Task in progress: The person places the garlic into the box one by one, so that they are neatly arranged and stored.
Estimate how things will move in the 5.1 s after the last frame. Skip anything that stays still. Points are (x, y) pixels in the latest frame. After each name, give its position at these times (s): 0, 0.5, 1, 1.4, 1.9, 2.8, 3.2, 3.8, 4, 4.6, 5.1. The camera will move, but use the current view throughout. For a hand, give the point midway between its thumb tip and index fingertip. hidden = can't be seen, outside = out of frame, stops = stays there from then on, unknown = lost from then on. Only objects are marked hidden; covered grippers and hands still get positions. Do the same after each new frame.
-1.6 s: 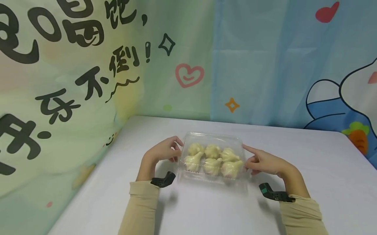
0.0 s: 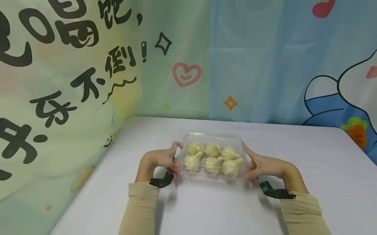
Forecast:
left hand: (186, 158) (188, 155) (188, 157) (188, 153) (187, 155) (185, 171) stops

